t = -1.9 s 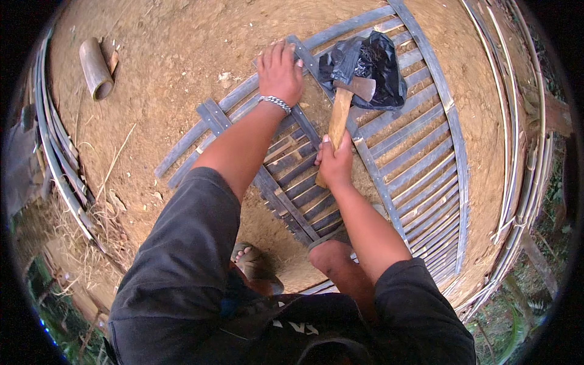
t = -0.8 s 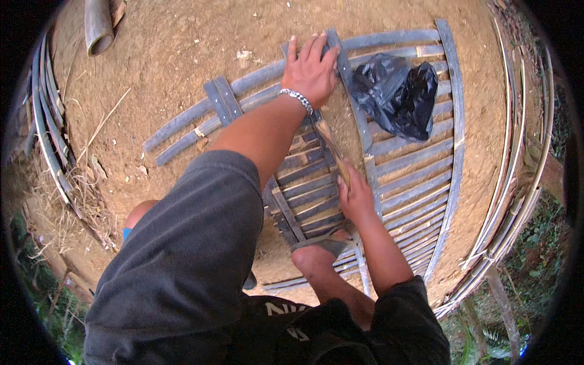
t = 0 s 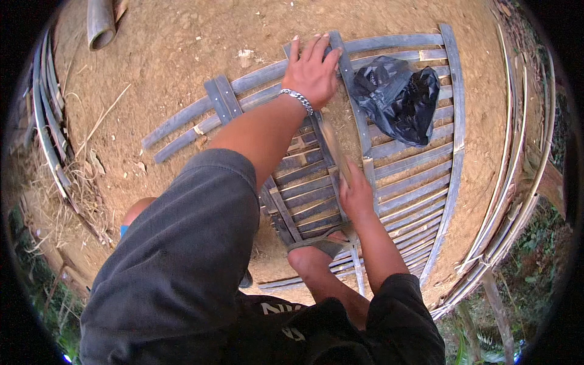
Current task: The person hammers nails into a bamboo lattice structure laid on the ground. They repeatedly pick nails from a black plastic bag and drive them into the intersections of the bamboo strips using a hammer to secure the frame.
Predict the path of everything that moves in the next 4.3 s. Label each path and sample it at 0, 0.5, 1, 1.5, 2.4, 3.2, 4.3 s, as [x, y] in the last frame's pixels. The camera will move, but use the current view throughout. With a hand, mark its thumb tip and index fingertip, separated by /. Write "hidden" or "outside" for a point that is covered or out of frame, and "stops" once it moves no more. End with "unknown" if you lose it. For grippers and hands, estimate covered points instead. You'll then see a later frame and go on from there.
wooden-handled hatchet: [332, 141] [335, 165] [334, 174] [334, 150] [381, 120] [346, 92] [356, 111]
right hand: [343, 185]/[351, 163] [343, 186]/[349, 165] [343, 188]/[350, 165] [345, 180]/[348, 165] [346, 150]/[354, 144] [318, 119]/[330, 116] [324, 134]/[328, 134]

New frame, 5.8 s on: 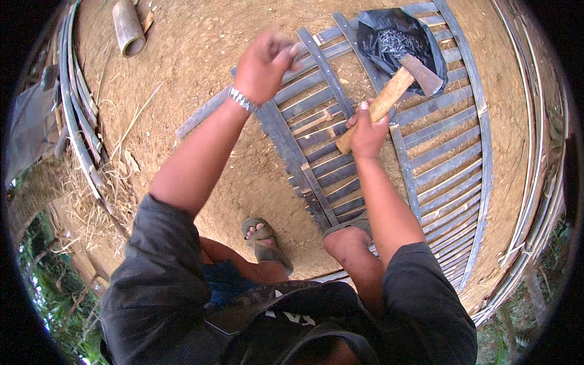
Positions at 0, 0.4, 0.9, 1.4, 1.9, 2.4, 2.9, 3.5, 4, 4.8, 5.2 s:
wooden-handled hatchet: [394, 92] [395, 90] [345, 107] [313, 133] [328, 132] [323, 129] [315, 134] [319, 135] [343, 126] [340, 134] [325, 136]
left hand: [298, 53]/[295, 52] [281, 122]/[280, 117] [286, 120]/[282, 119] [287, 123]/[282, 121] [285, 125]/[281, 122] [287, 126]/[281, 123] [286, 126]/[281, 123] [285, 126]/[280, 122] [275, 69]/[269, 52] [338, 173]/[346, 143] [336, 174]/[346, 142]
right hand: [363, 104]/[369, 100] [367, 100]/[373, 98] [336, 144]/[340, 136] [336, 163]/[333, 141] [337, 162]/[334, 140] [339, 161]/[338, 139] [339, 164]/[334, 141] [333, 164]/[331, 140] [343, 163]/[348, 142] [359, 168]/[355, 143] [347, 157]/[339, 136]

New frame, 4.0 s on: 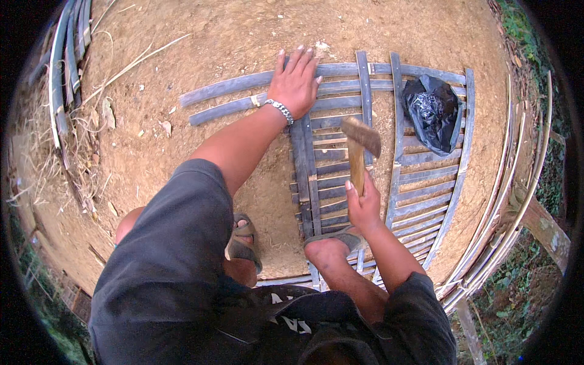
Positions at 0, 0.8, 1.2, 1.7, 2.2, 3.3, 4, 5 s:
wooden-handled hatchet: [358, 151] [355, 157] [340, 155] [335, 142] [338, 138] [374, 177] [397, 148] [402, 152]
left hand: [318, 74]/[319, 55] [335, 189]/[351, 165] [332, 189]/[350, 163] [335, 189]/[349, 164] [334, 187]/[350, 163] [337, 190]/[351, 164] [335, 187]/[350, 165] [431, 106]/[430, 98]
right hand: [349, 183]/[356, 166] [362, 192]/[366, 170] [354, 179]/[354, 159] [357, 175]/[354, 151] [357, 173]/[356, 151] [356, 171]/[354, 153] [383, 178]/[388, 166] [376, 167]/[374, 167]

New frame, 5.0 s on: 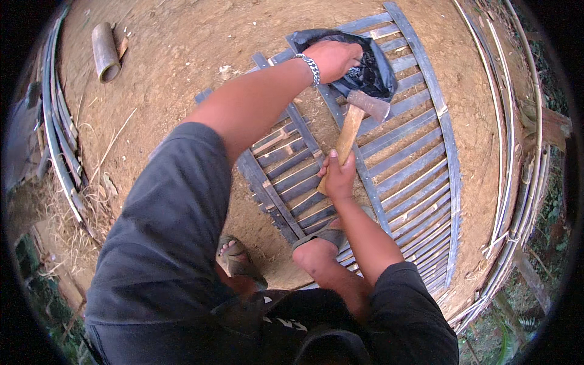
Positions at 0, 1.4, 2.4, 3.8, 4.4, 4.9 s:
wooden-handled hatchet: [354, 124] [290, 152] [270, 156] [269, 154] [272, 151] [279, 159]
left hand: [352, 62]/[348, 55] [240, 147]/[236, 145] [242, 149]/[237, 148] [299, 189]/[304, 157] stops
right hand: [331, 151]/[332, 151] [292, 186]/[298, 178] [294, 183]/[290, 163] [304, 175]/[294, 157] [303, 169]/[294, 153] [310, 168]/[294, 151]

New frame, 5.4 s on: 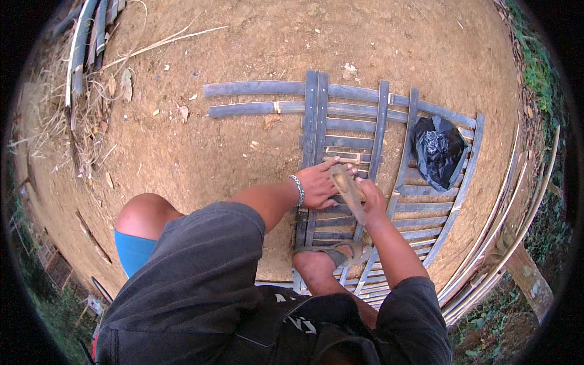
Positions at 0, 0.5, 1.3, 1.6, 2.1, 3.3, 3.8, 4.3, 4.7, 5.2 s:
wooden-handled hatchet: [348, 192] [342, 156] [407, 291] [372, 317] [400, 231] [386, 136] [388, 138] [387, 138] [387, 137] [392, 144]
left hand: [334, 203]/[348, 182] [331, 204]/[348, 182] [316, 217]/[347, 184] [309, 217]/[347, 185] [307, 214]/[346, 180] [301, 160]/[286, 143] [301, 158]/[286, 144] [300, 158]/[284, 144] [300, 158]/[284, 144] [291, 164]/[277, 147]
right hand: [350, 190]/[352, 172] [355, 187]/[359, 169] [393, 315]/[403, 308] [361, 337]/[367, 332] [393, 259]/[402, 250] [368, 157]/[377, 153] [367, 159]/[376, 154] [367, 159]/[374, 154] [366, 159]/[373, 154] [368, 166]/[375, 160]

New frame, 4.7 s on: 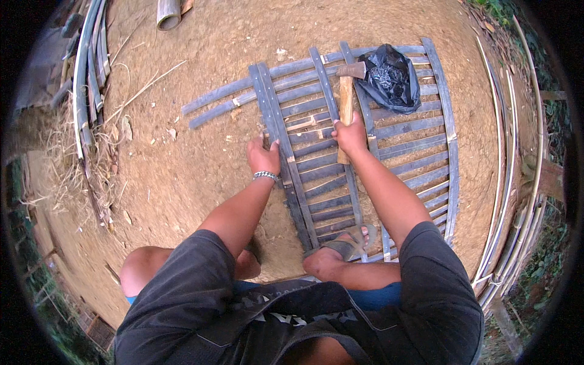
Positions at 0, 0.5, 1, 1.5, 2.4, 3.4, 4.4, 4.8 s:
wooden-handled hatchet: [347, 95] [351, 97] [418, 155] [411, 211] [406, 207] [385, 191] [363, 151] [361, 144]
left hand: [277, 142]/[261, 136] [271, 149]/[254, 139] [314, 147]/[314, 133] [373, 76]/[373, 70] [374, 72]/[371, 70] [330, 113]/[323, 110] [333, 120]/[331, 116] [332, 121]/[329, 117]
right hand: [336, 121]/[342, 115] [337, 124]/[343, 118] [411, 189]/[417, 178] [395, 235]/[398, 228] [392, 232]/[395, 225] [382, 223]/[384, 216] [355, 181]/[357, 175] [351, 170]/[353, 165]

